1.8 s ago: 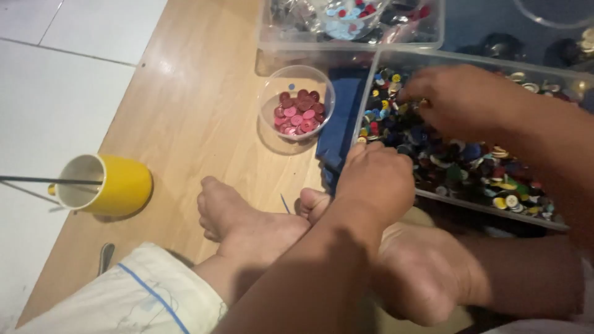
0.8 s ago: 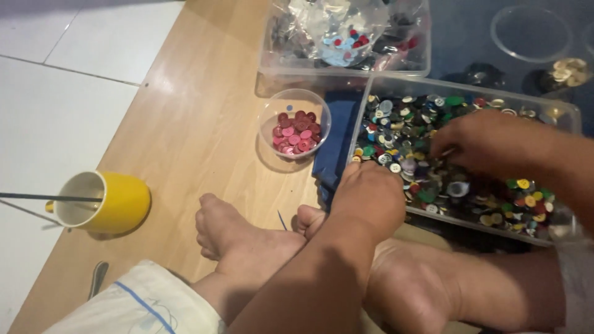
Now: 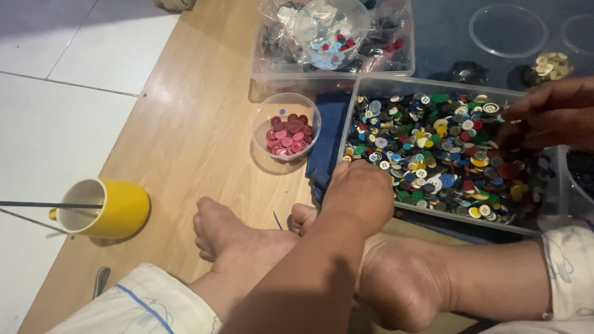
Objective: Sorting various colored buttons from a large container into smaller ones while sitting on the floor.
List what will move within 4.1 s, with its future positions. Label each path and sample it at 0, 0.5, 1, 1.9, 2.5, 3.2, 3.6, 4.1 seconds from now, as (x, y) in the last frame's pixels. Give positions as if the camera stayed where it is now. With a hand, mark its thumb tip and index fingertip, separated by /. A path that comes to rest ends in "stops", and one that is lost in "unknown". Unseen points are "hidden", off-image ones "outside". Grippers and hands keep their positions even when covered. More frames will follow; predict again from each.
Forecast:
dark red button: hidden hidden hidden (452, 132) (315, 127) hidden hidden hidden
left hand: (377, 192)/(377, 194) (402, 190)/(397, 179) (415, 165)/(409, 177) (393, 145)/(393, 147) (311, 135)/(314, 140) (334, 145)/(335, 148) (351, 179)/(355, 177) (345, 189)/(360, 170)
right hand: (536, 124)/(511, 115) (503, 165)/(494, 155) (452, 185)/(438, 148) (465, 141)/(462, 128) (406, 136)/(395, 123) (405, 171)/(378, 172) (359, 141)/(354, 122) (445, 161)/(420, 172)

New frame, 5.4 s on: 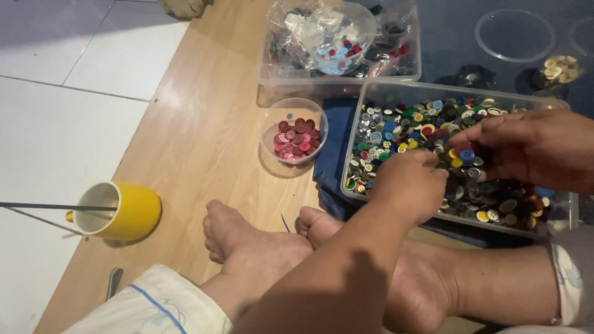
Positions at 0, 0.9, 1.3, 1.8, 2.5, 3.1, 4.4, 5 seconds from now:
pink button: hidden hidden hidden hidden hidden (378, 162) (393, 144) (309, 127)
left hand: (438, 176)/(433, 164) (398, 177)/(389, 163) (385, 170)/(387, 181) (384, 173)/(391, 180) (389, 158)/(392, 157) (300, 158)/(299, 147) (394, 150)/(393, 144) (302, 129)/(302, 128)
right hand: (483, 131)/(457, 146) (407, 171)/(394, 154) (400, 168)/(408, 164) (402, 166)/(407, 168) (415, 152)/(411, 152) (410, 160)/(401, 152) (408, 147)/(403, 139) (499, 118)/(493, 104)

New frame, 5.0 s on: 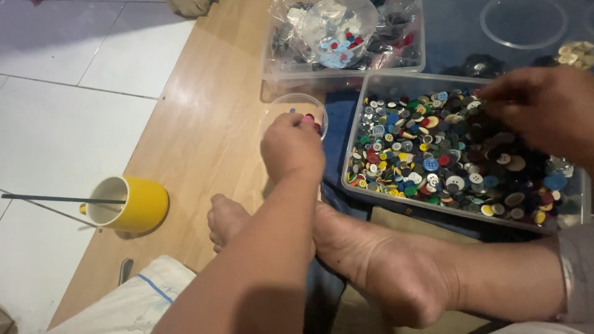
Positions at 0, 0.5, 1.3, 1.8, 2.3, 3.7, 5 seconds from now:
left hand: (301, 123)/(301, 122) (351, 133)/(354, 126) (365, 155)/(369, 145) (367, 157)/(370, 148) (394, 165)/(390, 169) (359, 185)/(384, 178) (366, 188)/(376, 191)
right hand: (504, 107)/(497, 92) (507, 117)/(506, 107) (389, 167)/(387, 165) (387, 170)/(387, 169) (412, 157)/(406, 160) (390, 187)/(374, 174) (425, 149)/(415, 140)

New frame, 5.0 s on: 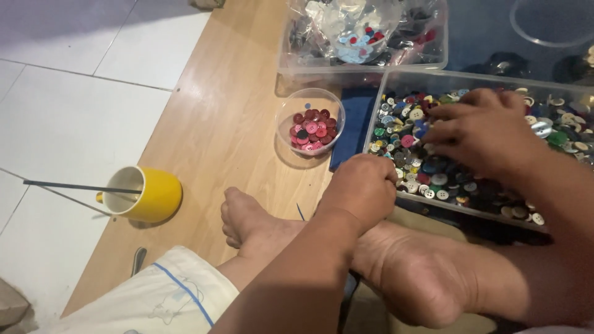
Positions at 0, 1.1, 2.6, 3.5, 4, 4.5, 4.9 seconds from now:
pink button: (407, 141) hidden (326, 123) hidden hidden hidden hidden
left hand: (382, 185)/(392, 188) (415, 169)/(409, 169) (325, 127)/(324, 129) (326, 133)/(331, 138) (332, 136)/(329, 130) (426, 190)/(437, 172) (423, 190)/(434, 175)
right hand: (442, 149)/(432, 139) (447, 126)/(433, 134) (419, 179)/(414, 177) (505, 213)/(503, 219) (456, 194)/(446, 200) (570, 159)/(564, 137) (534, 167)/(515, 138)

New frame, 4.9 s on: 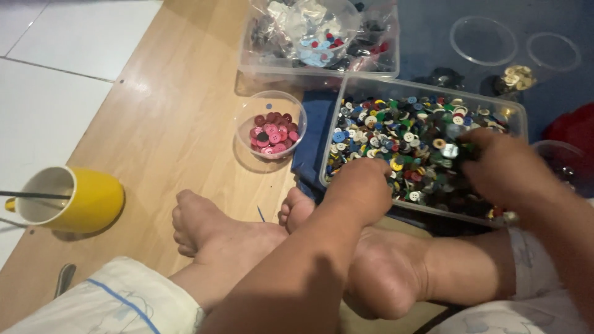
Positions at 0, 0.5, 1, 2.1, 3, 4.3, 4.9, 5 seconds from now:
left hand: (376, 189)/(386, 176) (384, 189)/(385, 175) (382, 189)/(384, 180) (383, 190)/(381, 181) (372, 185)/(374, 174) (373, 187)/(376, 175) (376, 181)/(376, 169) (380, 178)/(378, 160)
right hand: (466, 170)/(451, 143) (499, 157)/(479, 136) (441, 166)/(427, 131) (437, 159)/(451, 131) (469, 160)/(459, 154) (432, 151)/(423, 126) (432, 172)/(436, 168) (434, 169)/(438, 169)

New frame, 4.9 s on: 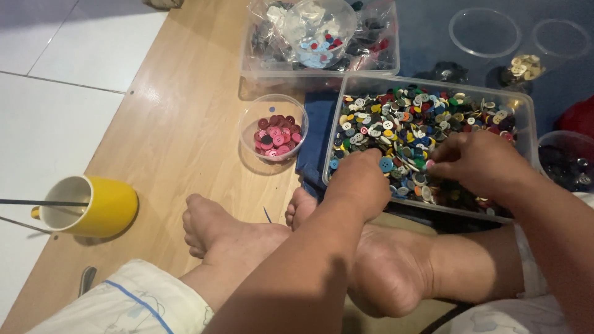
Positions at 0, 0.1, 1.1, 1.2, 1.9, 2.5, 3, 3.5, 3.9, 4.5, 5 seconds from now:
handful of mixed buttons: hidden hidden hidden hidden hidden hidden hidden hidden (438, 141) (412, 136) (411, 131)
left hand: (377, 181)/(378, 169) (381, 178)/(379, 161) (281, 156)/(285, 155) (283, 156)/(285, 155) (402, 187)/(390, 145) (398, 188)/(388, 143) (401, 189)/(389, 147) (403, 186)/(386, 149) (420, 157)/(418, 141) (406, 139)/(407, 141) (405, 136)/(409, 134)
right hand: (437, 171)/(441, 166) (438, 167)/(443, 167) (454, 150)/(458, 118) (438, 150)/(438, 113) (476, 153)/(479, 155) (428, 152)/(429, 111) (480, 165)/(483, 159) (463, 157)/(460, 147) (459, 139)/(435, 123) (421, 149)/(407, 132) (422, 140)/(414, 124)

